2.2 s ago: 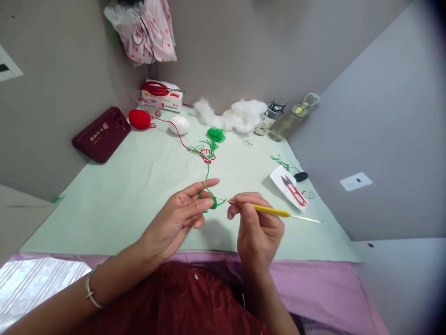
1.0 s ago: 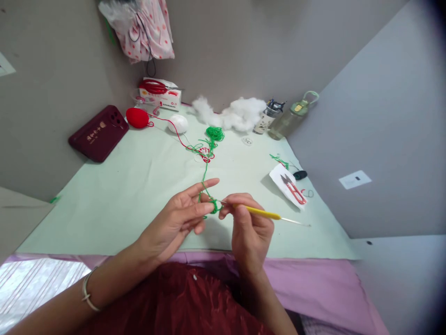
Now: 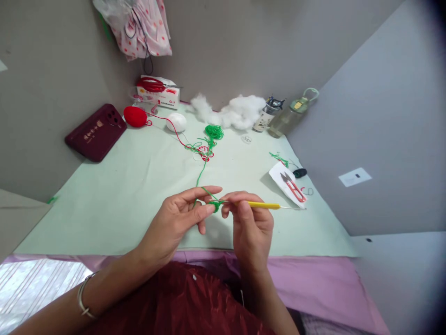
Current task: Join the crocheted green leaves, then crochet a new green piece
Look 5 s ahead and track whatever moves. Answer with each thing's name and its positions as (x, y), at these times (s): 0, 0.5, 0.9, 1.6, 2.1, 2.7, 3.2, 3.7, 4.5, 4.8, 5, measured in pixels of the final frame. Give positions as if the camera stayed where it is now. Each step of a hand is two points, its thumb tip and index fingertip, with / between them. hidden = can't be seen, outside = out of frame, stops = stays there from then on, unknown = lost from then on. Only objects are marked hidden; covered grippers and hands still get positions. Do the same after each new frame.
yellow-handled crochet hook: (263, 205) (273, 225) (258, 237) (275, 210) (268, 204) (233, 254) (249, 237) (256, 202) (235, 170) (224, 180) (226, 176)
small green crochet piece: (215, 206) (214, 208) (216, 206) (212, 199) (219, 205) (217, 206) (217, 205) (223, 203) (212, 172) (210, 175) (209, 174)
left hand: (218, 204)/(221, 191) (216, 205)/(218, 191) (218, 203)/(222, 188) (217, 197)/(220, 185) (220, 202)/(222, 187) (221, 205)/(220, 182) (225, 205)/(222, 185) (227, 200)/(229, 190) (221, 166)/(213, 169) (219, 171)/(212, 173) (216, 171)/(209, 172)
right hand: (241, 200)/(229, 201) (241, 217)/(228, 214) (230, 216)/(220, 209) (245, 203)/(235, 201) (243, 201)/(234, 200) (222, 221)/(212, 211) (227, 213)/(217, 205) (230, 197)/(222, 194) (216, 175)/(215, 183) stops

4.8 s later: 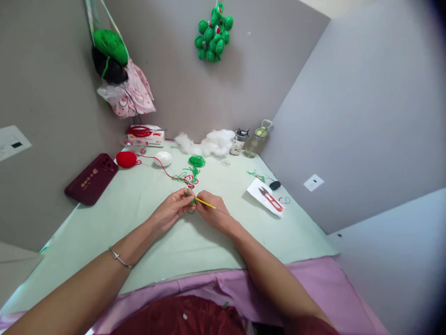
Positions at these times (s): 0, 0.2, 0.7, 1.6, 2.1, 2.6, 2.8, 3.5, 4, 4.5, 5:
yellow-handled crochet hook: (206, 203) (207, 201) (210, 203) (209, 226) (211, 222) (208, 221) (208, 225) (194, 231) stops
small green crochet piece: (192, 200) (192, 199) (194, 200) (196, 207) (198, 208) (198, 205) (197, 206) (191, 201) (192, 201) (191, 203) (194, 199)
left hand: (198, 196)/(194, 199) (196, 197)/(191, 198) (198, 199)/(194, 197) (200, 212)/(193, 207) (199, 211)/(196, 208) (201, 208)/(194, 205) (200, 209)/(193, 206) (197, 202)/(193, 198) (194, 199)/(195, 201) (194, 198)/(192, 200) (197, 201)/(192, 201)
right hand: (198, 203)/(200, 208) (197, 201)/(201, 205) (200, 190)/(203, 197) (195, 194)/(189, 194) (198, 193)/(191, 194) (199, 191)/(192, 191) (197, 192)/(195, 197) (200, 190)/(200, 196) (192, 199)/(191, 202) (193, 203)/(189, 206) (197, 199)/(193, 202)

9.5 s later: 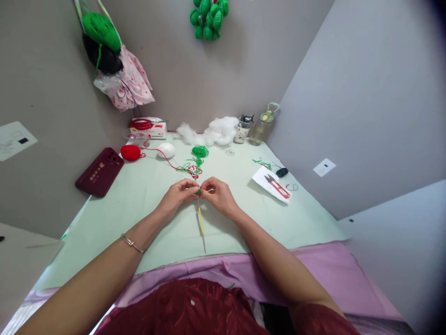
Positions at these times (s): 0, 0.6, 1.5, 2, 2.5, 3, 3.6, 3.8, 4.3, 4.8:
yellow-handled crochet hook: (201, 221) (201, 221) (201, 221) (201, 221) (201, 221) (201, 221) (201, 221) (201, 221) (189, 226) (204, 199)
red thread snips: (277, 186) (277, 186) (277, 186) (277, 186) (274, 183) (269, 166) (202, 188) (203, 187) (227, 182) (227, 182)
left hand: (200, 187)/(198, 188) (200, 188)/(196, 190) (200, 189)/(195, 188) (196, 189)/(189, 187) (193, 186)/(187, 185) (194, 187)/(187, 186) (195, 186)/(189, 186) (195, 186)/(189, 186) (193, 187)/(191, 184) (195, 184)/(192, 182)
right hand: (200, 191)/(203, 192) (203, 186)/(204, 188) (200, 189)/(199, 192) (204, 184)/(204, 187) (268, 180)/(272, 177) (265, 170)/(264, 163) (202, 190)/(202, 190) (206, 187)/(205, 189) (199, 218)/(198, 221) (214, 204)/(210, 210)

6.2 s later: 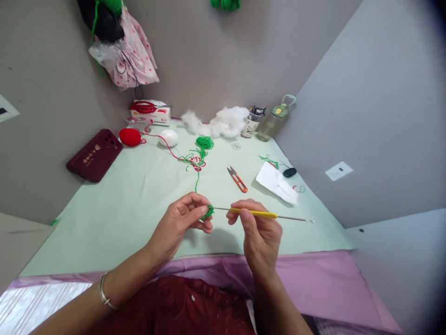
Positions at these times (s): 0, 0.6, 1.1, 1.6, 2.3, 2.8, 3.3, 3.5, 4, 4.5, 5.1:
yellow-handled crochet hook: (259, 213) (258, 213) (237, 216) (266, 199) (257, 215) (239, 226) (237, 212) (237, 209) (238, 210) (237, 215) (239, 214)
small green crochet piece: (208, 211) (210, 213) (213, 210) (251, 201) (228, 209) (214, 207) (212, 206) (211, 204) (211, 208) (210, 210) (207, 210)
loose green yarn bundle: (203, 143) (203, 143) (203, 143) (199, 149) (185, 161) stops
left hand: (214, 207)/(210, 209) (212, 209)/(210, 212) (217, 213)/(213, 211) (147, 177)/(144, 188) (86, 135)/(140, 160) (218, 210)/(219, 194) (214, 208)/(217, 195) (211, 204)/(214, 191) (211, 205)/(214, 191) (210, 211)/(207, 184) (207, 206)/(208, 184)
right hand: (241, 207)/(232, 208) (240, 207)/(231, 209) (219, 214)/(216, 210) (251, 198)/(255, 197) (233, 206)/(239, 206) (217, 212)/(219, 211) (213, 207)/(219, 204) (215, 205)/(218, 203) (222, 206)/(220, 198) (219, 208)/(218, 202) (218, 207)/(212, 206)

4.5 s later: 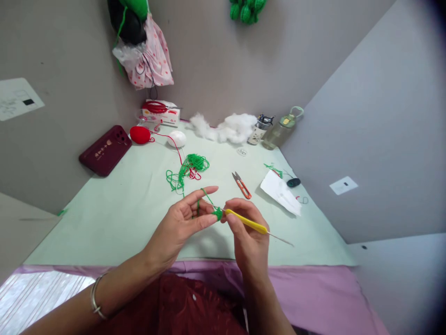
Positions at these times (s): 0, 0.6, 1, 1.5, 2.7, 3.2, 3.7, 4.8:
yellow-handled crochet hook: (247, 221) (249, 220) (257, 212) (265, 230) (259, 212) (263, 212) (265, 216) (227, 266)
right hand: (228, 212)/(227, 206) (227, 211)/(222, 210) (236, 207)/(227, 207) (237, 220)/(225, 221) (243, 210)/(232, 214) (246, 210)/(236, 213) (244, 214)/(233, 217) (222, 229)/(210, 223)

